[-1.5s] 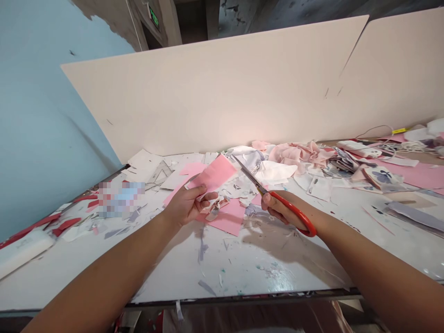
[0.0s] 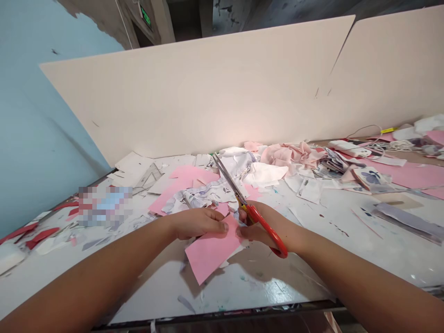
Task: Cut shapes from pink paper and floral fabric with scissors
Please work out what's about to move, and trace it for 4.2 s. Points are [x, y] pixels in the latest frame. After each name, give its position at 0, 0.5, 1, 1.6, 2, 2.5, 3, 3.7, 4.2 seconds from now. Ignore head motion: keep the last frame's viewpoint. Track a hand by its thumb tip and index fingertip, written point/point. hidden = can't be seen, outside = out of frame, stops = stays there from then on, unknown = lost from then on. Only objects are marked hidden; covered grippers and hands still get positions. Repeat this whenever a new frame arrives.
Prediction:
red and yellow handled scissors: [250, 209] [247, 210] [265, 200] [266, 206] [265, 212] stops
small pink paper piece: [214, 249] [218, 243] [212, 219] [213, 217] [214, 222] stops
left hand: [229, 227]/[219, 232] [227, 223]/[217, 230] [214, 200]/[217, 205] [211, 198]/[209, 210] [214, 203]/[208, 214] stops
right hand: [242, 232]/[247, 221] [242, 228]/[246, 220] [252, 209]/[265, 208] [261, 224]/[268, 214] [258, 230]/[266, 220] [258, 226]/[267, 224] [262, 223]/[269, 225] [263, 221]/[273, 226] [265, 217]/[271, 228]

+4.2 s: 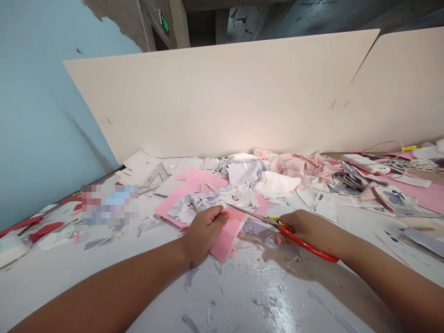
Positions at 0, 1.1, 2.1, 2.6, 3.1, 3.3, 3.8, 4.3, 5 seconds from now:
red and yellow handled scissors: [282, 228] [286, 231] [282, 235] [282, 234] [281, 234] [281, 233] [280, 222] [275, 220] [285, 236]
small pink paper piece: [227, 234] [230, 239] [230, 242] [230, 242] [229, 242] [230, 242] [230, 242] [233, 241] [236, 251]
left hand: [227, 214]/[216, 226] [231, 219]/[216, 229] [233, 219]/[222, 231] [233, 218]/[225, 230] [233, 218]/[224, 229] [233, 218]/[224, 229] [233, 218]/[232, 226] [236, 220]/[235, 221] [241, 231]/[238, 231]
right hand: [280, 232]/[286, 245] [282, 252]/[285, 244] [281, 245]/[287, 249] [277, 246]/[285, 249] [276, 244]/[283, 251] [275, 245]/[283, 252] [271, 230]/[290, 234] [282, 228]/[291, 233] [244, 226]/[255, 231]

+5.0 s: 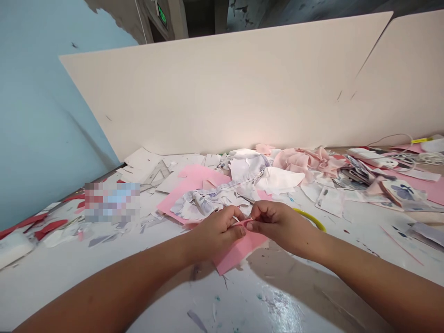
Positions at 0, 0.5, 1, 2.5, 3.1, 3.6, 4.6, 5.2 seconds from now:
small pink paper piece: [239, 248] [247, 215] [246, 212] [245, 208] [245, 208] [240, 199] hidden hidden
floral fabric piece: hidden [249, 228] [247, 227] [250, 223] [247, 222] [238, 212] [244, 207] [243, 207]
left hand: [245, 227]/[241, 227] [231, 209]/[229, 208] [230, 211]/[224, 209] [229, 204]/[229, 204] [229, 205]/[228, 203] [216, 203]/[220, 201] [229, 205]/[230, 210] [232, 205]/[229, 208]
right hand: [248, 222]/[258, 227] [262, 201]/[269, 207] [263, 197]/[267, 205] [260, 200]/[260, 207] [262, 198]/[260, 205] [268, 187]/[267, 215] [258, 202]/[258, 208] [263, 197]/[270, 207]

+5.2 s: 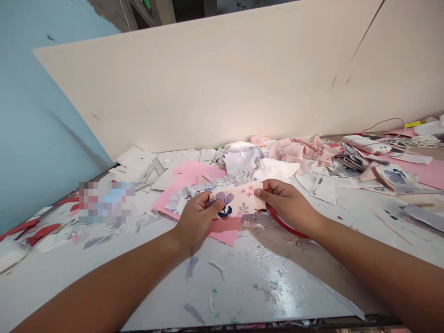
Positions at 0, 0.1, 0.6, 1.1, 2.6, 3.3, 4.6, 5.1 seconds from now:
floral fabric piece: [237, 201] [237, 201] [237, 199] [237, 200] [232, 209] [232, 203] [241, 222] [239, 218]
left hand: [226, 199]/[223, 202] [225, 200]/[222, 203] [222, 197]/[218, 204] [223, 199]/[219, 204] [215, 195]/[210, 200] [213, 188]/[208, 185] [223, 201]/[238, 209] [235, 210]/[238, 211]
right hand: [257, 189]/[264, 199] [257, 189]/[263, 199] [259, 188]/[262, 196] [255, 193]/[262, 200] [249, 203]/[249, 195] [253, 202]/[254, 190] [244, 209]/[237, 195] [242, 205]/[238, 199]

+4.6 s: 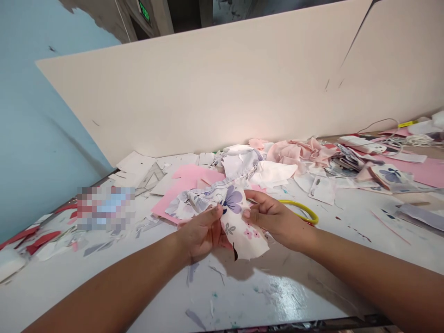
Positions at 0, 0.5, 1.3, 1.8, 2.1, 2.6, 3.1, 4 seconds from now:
red and yellow handled scissors: [291, 208] [291, 208] [274, 203] [300, 175] [275, 199] [269, 213] [266, 217] [265, 217]
floral fabric piece: [239, 225] [238, 221] [225, 206] [225, 205] [225, 204] [220, 202] [222, 205] [225, 208]
left hand: [222, 204]/[237, 212] [234, 213]/[237, 213] [225, 205]/[225, 206] [223, 204]/[224, 205] [224, 204]/[225, 203] [219, 199]/[222, 197] [222, 203]/[223, 204] [223, 204]/[224, 212]
right hand: [242, 212]/[235, 198] [240, 207]/[237, 202] [290, 213]/[289, 205] [293, 186]/[303, 181] [274, 224]/[284, 196] [267, 241]/[272, 210] [264, 239]/[271, 218] [269, 236]/[275, 223]

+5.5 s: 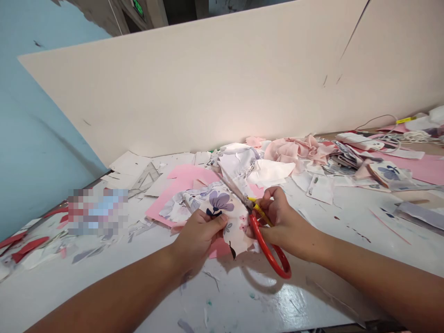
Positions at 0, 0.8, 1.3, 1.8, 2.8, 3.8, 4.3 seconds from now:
red and yellow handled scissors: [255, 217] [269, 210] [271, 211] [270, 214] [270, 205] [278, 215] [278, 215]
floral fabric piece: [231, 218] [235, 231] [234, 225] [240, 238] [227, 229] [223, 209] [248, 229]
left hand: [231, 215]/[230, 224] [243, 254]/[225, 198] [227, 219]/[222, 194] [230, 240]/[233, 218] [215, 202]/[218, 205] [207, 198]/[206, 204] [242, 260]/[250, 262]
right hand: [250, 231]/[267, 206] [262, 227]/[271, 200] [263, 225]/[271, 199] [268, 231]/[268, 202] [267, 214]/[271, 203] [275, 197]/[280, 201] [247, 221]/[260, 236]

